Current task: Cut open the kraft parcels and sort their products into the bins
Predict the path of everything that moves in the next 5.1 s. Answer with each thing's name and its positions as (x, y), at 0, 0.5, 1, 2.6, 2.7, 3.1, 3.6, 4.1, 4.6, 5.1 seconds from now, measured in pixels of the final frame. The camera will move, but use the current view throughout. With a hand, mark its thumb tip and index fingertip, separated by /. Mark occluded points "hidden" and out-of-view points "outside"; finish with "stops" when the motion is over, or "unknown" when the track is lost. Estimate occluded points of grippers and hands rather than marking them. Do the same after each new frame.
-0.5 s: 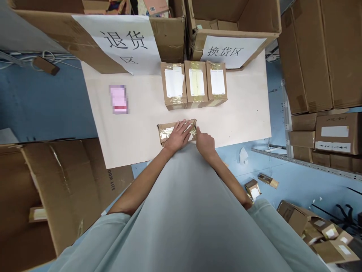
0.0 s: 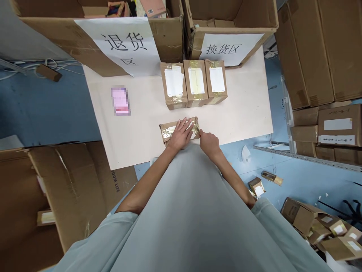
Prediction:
red and black utility knife: (201, 134) (201, 132) (200, 129) (210, 134) (198, 138) (172, 138) (175, 139) (194, 142) (213, 127) (212, 125)
left hand: (192, 132)/(196, 124) (192, 132)/(195, 124) (193, 131)/(195, 123) (184, 131)/(184, 120) (165, 132)/(161, 123) (166, 136)/(163, 129) (168, 136)/(164, 128) (167, 136)/(163, 128) (199, 144)/(193, 119) (192, 140)/(189, 114)
right hand: (203, 138)/(201, 132) (203, 135)/(201, 127) (203, 134)/(199, 124) (210, 137)/(210, 126) (194, 142)/(191, 133) (174, 139)/(171, 132) (177, 140)/(177, 138) (191, 143)/(188, 138) (215, 130)/(216, 124) (208, 128)/(207, 125)

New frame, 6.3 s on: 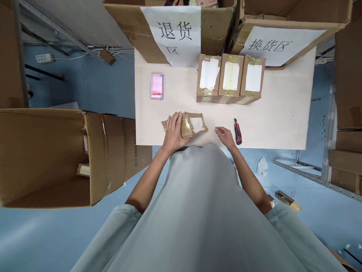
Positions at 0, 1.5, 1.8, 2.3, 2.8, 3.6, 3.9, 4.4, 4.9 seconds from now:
taped kraft parcel: (186, 125) (196, 122) (195, 123) (195, 123) (194, 124) (195, 125) stops
red and black utility knife: (238, 132) (231, 130) (213, 128) (183, 133) (175, 130) (183, 135) (185, 129) (181, 127) (186, 127)
left hand: (195, 136)/(184, 112) (182, 128)/(183, 121) (183, 129)/(183, 121) (183, 129)/(183, 121) (184, 130)/(184, 122) (184, 131)/(184, 122) (185, 131)/(184, 121) (185, 129)/(184, 120) (187, 129)/(186, 121)
right hand: (214, 128)/(213, 129) (232, 128)/(234, 129) (211, 129)/(214, 124) (188, 137)/(191, 127) (185, 137)/(188, 125) (192, 140)/(193, 131) (198, 132)/(192, 124) (193, 130)/(187, 123) (192, 128)/(191, 125)

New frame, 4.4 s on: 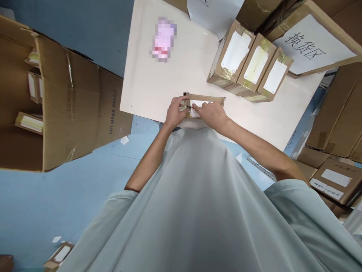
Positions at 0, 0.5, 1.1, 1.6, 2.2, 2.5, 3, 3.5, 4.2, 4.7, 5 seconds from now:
red and black utility knife: (193, 107) (196, 108) (229, 113) (242, 113) (230, 114) (228, 114) (226, 121) (238, 120) (237, 125) (236, 130) (235, 132)
left hand: (187, 109)/(188, 99) (189, 110)/(191, 101) (190, 111)/(193, 101) (191, 110)/(192, 102) (217, 114)/(222, 109) (217, 113)/(222, 109) (216, 113)/(221, 110) (200, 113)/(202, 106) (189, 111)/(188, 101) stops
right hand: (200, 114)/(193, 104) (199, 112)/(197, 107) (232, 115)/(226, 110) (246, 120)/(239, 112) (227, 120)/(228, 111) (226, 122)/(227, 114) (224, 131)/(224, 120) (237, 125)/(241, 117) (216, 110)/(214, 101) stops

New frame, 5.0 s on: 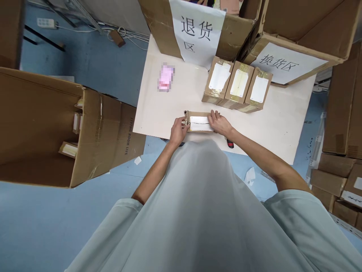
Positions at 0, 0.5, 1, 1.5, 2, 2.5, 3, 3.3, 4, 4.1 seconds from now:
left hand: (188, 126)/(187, 118) (188, 120)/(188, 113) (191, 123)/(186, 115) (190, 125)/(187, 120) (188, 125)/(187, 120) (194, 128)/(198, 123) (191, 135)/(194, 138) (193, 139)/(195, 139) (185, 126)/(188, 127) (184, 126)/(188, 127)
right hand: (212, 121)/(208, 115) (213, 121)/(212, 117) (211, 129)/(210, 126) (217, 122)/(224, 122) (219, 123)/(220, 122) (218, 120)/(215, 119) (218, 119)/(216, 118) (215, 118)/(213, 115) (209, 135)/(207, 134) (210, 135)/(207, 134)

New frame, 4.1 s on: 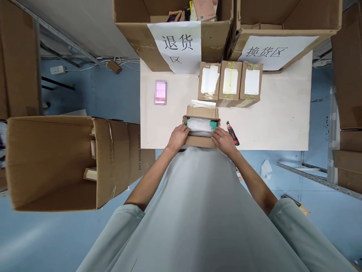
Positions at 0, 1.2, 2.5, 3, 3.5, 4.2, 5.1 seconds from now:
taped kraft parcel: (201, 127) (203, 122) (201, 126) (201, 122) (200, 119) (187, 127) (187, 127)
green product box with pink picture: (208, 125) (212, 121) (203, 125) (208, 121) (205, 115) (197, 103) (199, 84)
left hand: (186, 133)/(190, 133) (210, 120)/(212, 116) (196, 128)/(200, 123) (194, 128)/(199, 118) (195, 127)/(197, 113) (195, 113)/(187, 103) (191, 92)/(195, 84)
right hand: (212, 137)/(210, 136) (234, 117)/(232, 113) (214, 129)/(212, 124) (226, 121)/(222, 117) (218, 123)/(218, 116) (218, 116)/(217, 108) (216, 111)/(207, 103)

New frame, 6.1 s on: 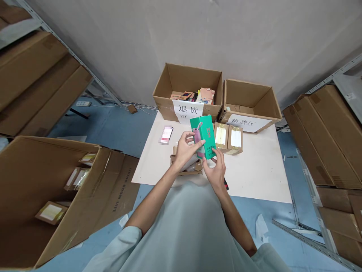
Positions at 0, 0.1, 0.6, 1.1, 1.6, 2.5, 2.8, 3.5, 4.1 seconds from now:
green product box with pink picture: (204, 138) (205, 137) (203, 143) (201, 139) (206, 142) (200, 154) (198, 151) (199, 150) (195, 151)
left hand: (204, 141)/(194, 135) (199, 139)/(191, 134) (196, 143)/(200, 139) (203, 142)/(192, 131) (201, 149)/(197, 141) (194, 163)/(195, 136) (194, 161)/(191, 136) (196, 132)/(193, 133) (194, 138)/(192, 135)
right hand: (204, 157)/(210, 148) (209, 156)/(213, 150) (212, 160)/(207, 157) (201, 163)/(213, 149) (212, 160)/(212, 153) (202, 160)/(206, 144) (200, 160)/(205, 143) (207, 158)/(200, 156) (203, 158)/(196, 156)

